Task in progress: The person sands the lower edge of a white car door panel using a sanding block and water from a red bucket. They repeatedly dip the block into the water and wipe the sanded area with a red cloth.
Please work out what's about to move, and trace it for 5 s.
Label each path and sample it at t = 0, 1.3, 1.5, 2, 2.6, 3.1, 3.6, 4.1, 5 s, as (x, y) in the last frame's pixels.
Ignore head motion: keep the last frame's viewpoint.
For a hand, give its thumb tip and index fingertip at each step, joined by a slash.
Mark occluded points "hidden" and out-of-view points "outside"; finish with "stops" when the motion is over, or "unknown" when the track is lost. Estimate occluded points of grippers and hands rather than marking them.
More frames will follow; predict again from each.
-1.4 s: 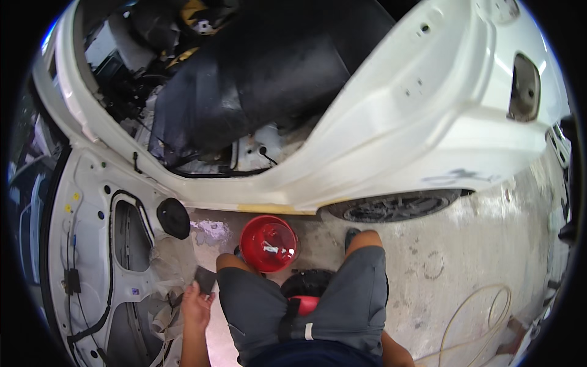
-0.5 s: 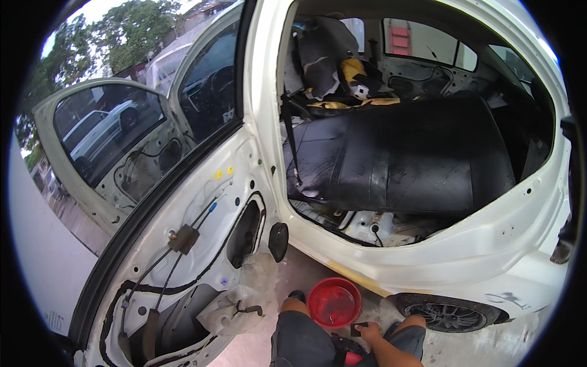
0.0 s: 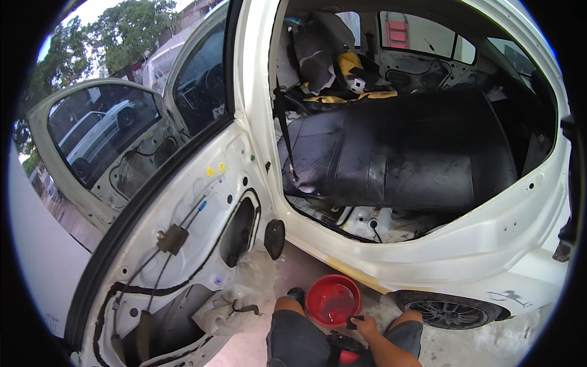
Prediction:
dark gray sandpaper piece: (355, 322) (351, 317) (351, 319) (348, 318) (338, 310) (340, 314) (347, 315) (348, 318) (339, 315)
left hand: (243, 329)/(246, 326) (249, 316)/(253, 312) (249, 316)/(252, 313) (247, 320)/(250, 316) (247, 322)/(249, 318) (244, 324)/(247, 320) (271, 323)/(277, 316) (243, 320)/(242, 315) (241, 317)/(240, 313)
right hand: (351, 319)/(353, 321) (349, 315)/(350, 314) (348, 316)/(350, 316) (346, 315)/(348, 314) (336, 307)/(339, 303) (338, 311)/(340, 308) (351, 314)/(351, 314) (350, 315)/(349, 315) (342, 312)/(340, 311)

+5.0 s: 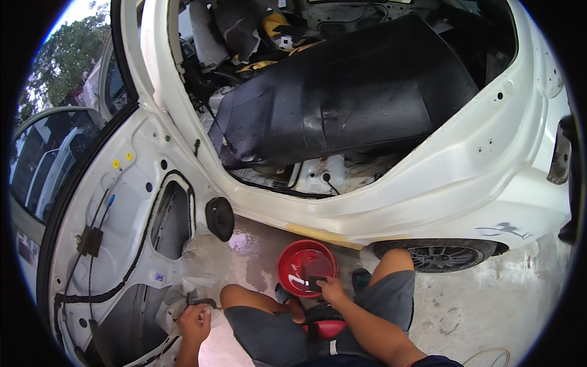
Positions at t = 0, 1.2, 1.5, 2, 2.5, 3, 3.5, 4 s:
dark gray sandpaper piece: (316, 284) (292, 248) (290, 253) hidden hidden hidden (307, 270) hidden
red cloth: hidden hidden (320, 284) (311, 288) (303, 270) (307, 272) (421, 179) (369, 207)
left hand: (208, 311)/(205, 306) (290, 242)/(292, 241) (286, 246)/(291, 247) (303, 280)/(309, 278) (300, 274)/(309, 271) (301, 265)/(311, 264) (310, 259)/(312, 259) (333, 264)/(330, 260)
right hand: (317, 281)/(315, 280) (311, 287)/(316, 270) (314, 288)/(316, 286) (302, 279)/(299, 283) (299, 263)/(306, 260) (307, 258)/(310, 259) (418, 185)/(422, 164) (374, 227)/(372, 202)

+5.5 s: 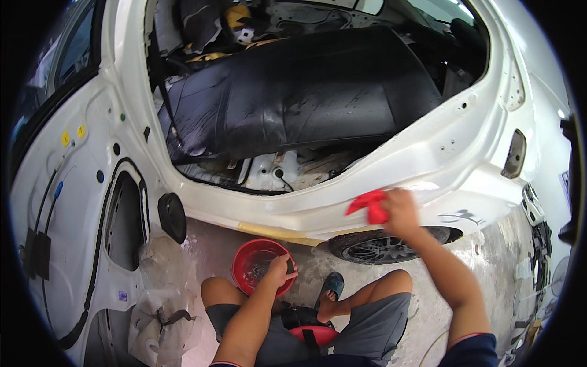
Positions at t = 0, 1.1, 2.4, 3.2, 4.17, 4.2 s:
dark gray sandpaper piece: (290, 266) (244, 268) hidden (293, 203) (274, 209) (274, 209)
red cloth: (370, 206) (267, 273) stops
left hand: (287, 254)/(291, 256) (239, 260)/(242, 262) (293, 212)/(287, 206) (306, 210)/(303, 203) (295, 215)/(291, 206) (290, 213)/(285, 205)
right hand: (382, 216)/(382, 205) (299, 253)/(301, 233) (456, 171)/(455, 158) stops

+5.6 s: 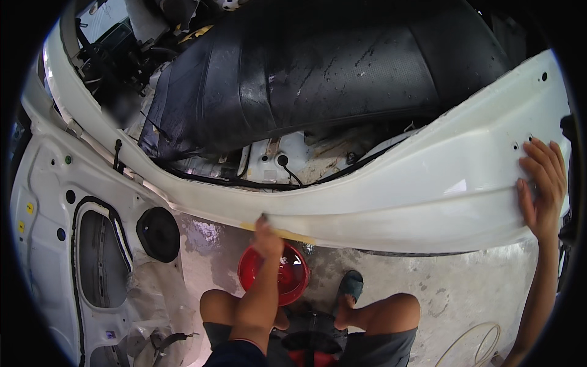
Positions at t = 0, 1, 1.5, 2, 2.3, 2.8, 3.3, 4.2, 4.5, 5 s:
dark gray sandpaper piece: (264, 218) (287, 207) (300, 210) (267, 209) (285, 215) (273, 226) (310, 267) (317, 295) (308, 293) (298, 211)
left hand: (270, 225)/(265, 220) (313, 219)/(309, 206) (294, 217)/(293, 208) (273, 214)/(264, 204) (295, 218)/(285, 207) (255, 229)/(262, 221) (301, 258)/(306, 254) (308, 290)/(319, 275) (303, 283)/(316, 277) (310, 217)/(297, 208)
right hand: (530, 178)/(529, 162) (531, 178)/(529, 161) (533, 178)/(532, 162) (534, 176)/(532, 161) (535, 174)/(533, 160) (528, 180)/(527, 165) (327, 278)/(338, 266) (323, 285)/(322, 282) (322, 284)/(322, 279) (532, 172)/(537, 138)

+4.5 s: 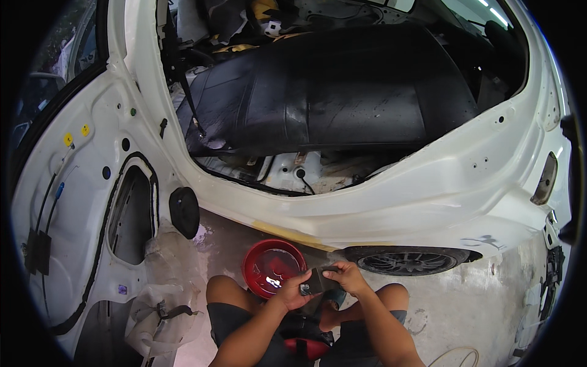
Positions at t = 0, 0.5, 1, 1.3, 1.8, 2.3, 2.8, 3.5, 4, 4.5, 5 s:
dark gray sandpaper piece: (312, 283) (308, 216) (295, 214) (300, 218) (247, 213) (278, 286) (300, 216) (296, 215) (293, 215) (300, 218) (294, 213)
left hand: (310, 272)/(320, 269) (318, 221)/(307, 214) (305, 218)/(296, 210) (309, 223)/(296, 213) (257, 219)/(249, 216) (278, 274)/(282, 279) (305, 219)/(294, 211) (290, 216)/(280, 207) (304, 211)/(291, 211) (310, 211)/(297, 210) (315, 203)/(298, 207)
right hand: (325, 274)/(324, 272) (487, 180)/(488, 157) (487, 179)/(493, 157) (486, 180)/(491, 160) (485, 182)/(492, 162) (490, 186)/(497, 166) (486, 184)/(492, 165) (491, 188)/(494, 167) (489, 185)/(492, 165) (479, 182)/(488, 165) (477, 181)/(487, 167)

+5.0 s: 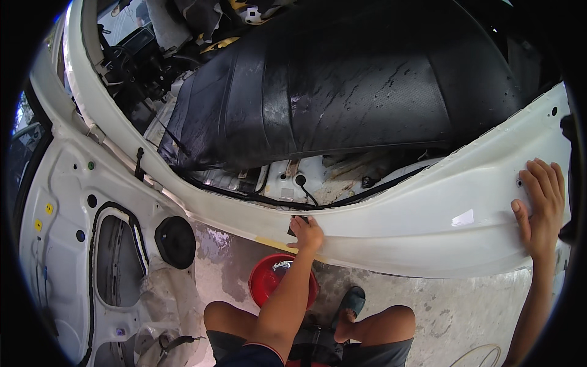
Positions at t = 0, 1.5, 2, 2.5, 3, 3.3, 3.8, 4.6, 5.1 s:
dark gray sandpaper piece: (297, 226) (290, 291) (322, 223) (333, 217) (325, 218) (313, 249) (309, 244) (307, 250) (319, 249)
left hand: (319, 214)/(302, 217) (287, 285)/(296, 283) (300, 260)/(297, 250) (318, 279)/(315, 263) (319, 269)/(316, 251) (291, 242)/(311, 241) (297, 243)/(315, 244) (300, 249)/(316, 249) (301, 248)/(323, 244)
right hand: (519, 197)/(532, 174) (302, 310)/(288, 296) (337, 237)/(323, 224) (345, 226)/(336, 217) (329, 234)/(326, 222) (315, 247)/(312, 243) (307, 268)/(295, 241) (306, 258)/(312, 257) (318, 272)/(307, 251)

